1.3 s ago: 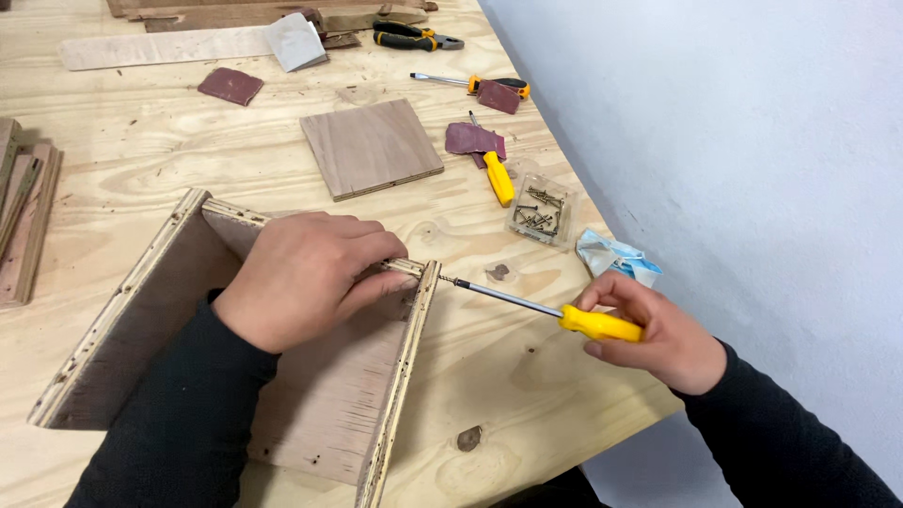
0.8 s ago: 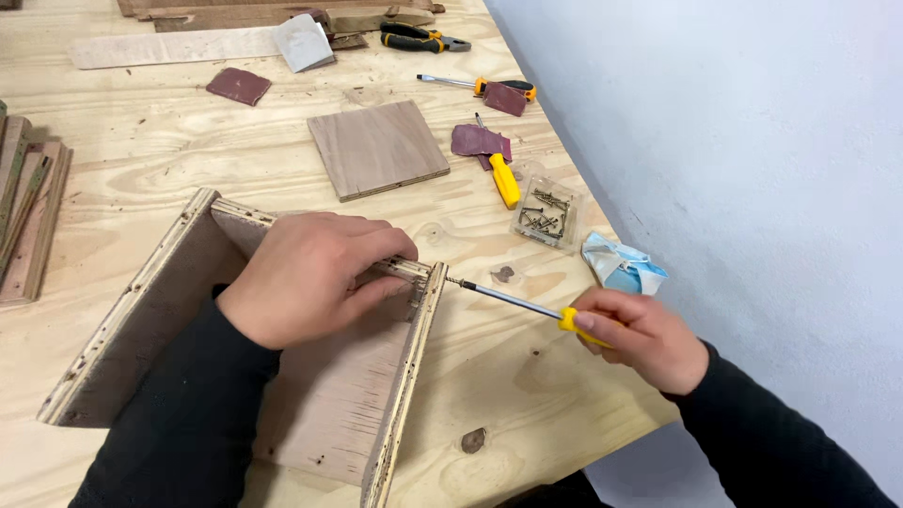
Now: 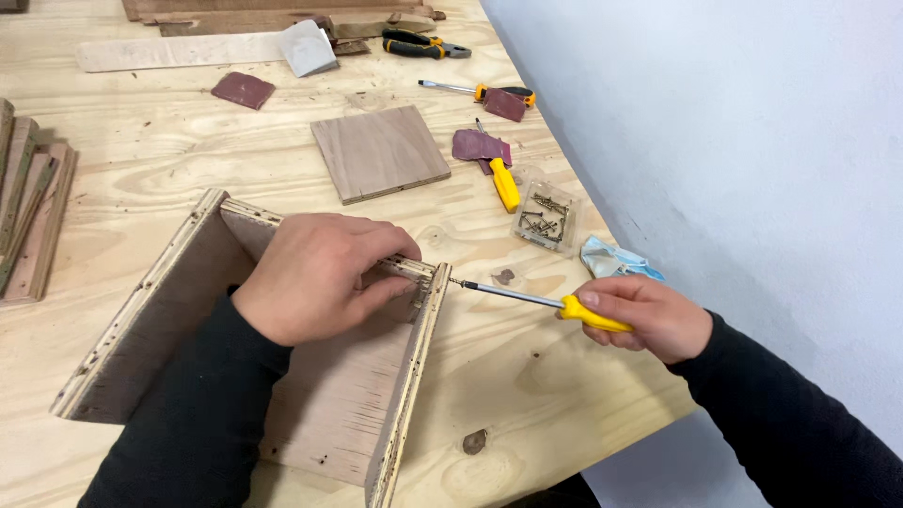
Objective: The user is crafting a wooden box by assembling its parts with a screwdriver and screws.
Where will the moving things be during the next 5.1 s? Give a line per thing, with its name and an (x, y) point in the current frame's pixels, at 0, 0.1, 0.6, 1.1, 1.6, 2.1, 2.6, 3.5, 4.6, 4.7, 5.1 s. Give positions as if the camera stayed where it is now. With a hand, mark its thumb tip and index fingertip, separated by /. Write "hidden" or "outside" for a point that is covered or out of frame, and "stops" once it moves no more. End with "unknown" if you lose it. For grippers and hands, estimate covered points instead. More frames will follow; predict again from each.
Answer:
yellow-handled screwdriver with long shaft and black tip: (552, 303) (553, 303) (552, 301) (555, 300) (563, 295) (560, 299) (557, 298) (567, 298) (479, 314) stops
left hand: (406, 279)/(406, 256) (408, 278)/(407, 256) (415, 281)/(422, 261) stops
right hand: (583, 304)/(568, 313) (589, 329)/(583, 307) (587, 315)/(580, 307) (590, 312)/(580, 304) (585, 312)/(591, 289) (596, 318)/(585, 297) (600, 310)/(587, 303) (614, 303)/(603, 298) (452, 286)/(461, 279) (450, 294)/(457, 280) (464, 287)/(466, 282)

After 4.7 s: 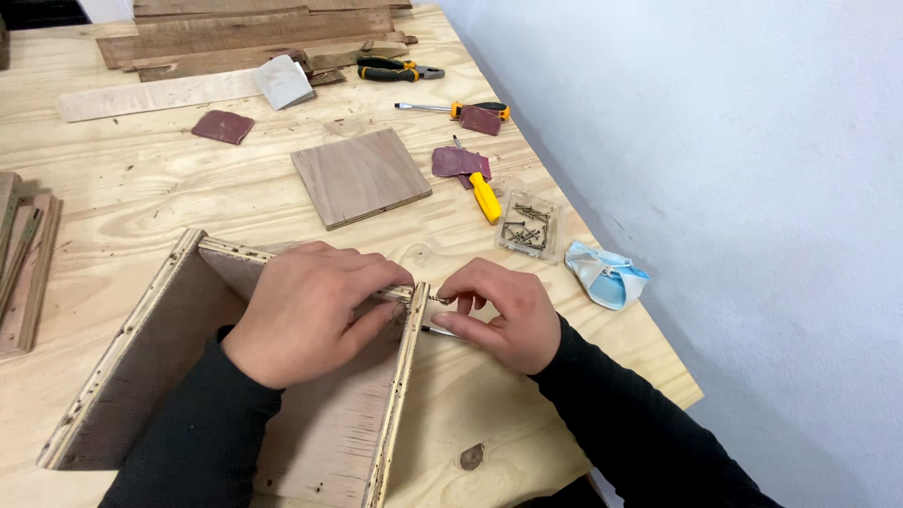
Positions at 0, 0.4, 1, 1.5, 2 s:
small brass screw: (436, 299) (438, 301) (448, 327) (429, 340) hidden
right hand: (435, 316)/(440, 301) (447, 308)/(449, 303) (455, 340)/(462, 333) (435, 348)/(441, 348) (422, 348)/(431, 338)

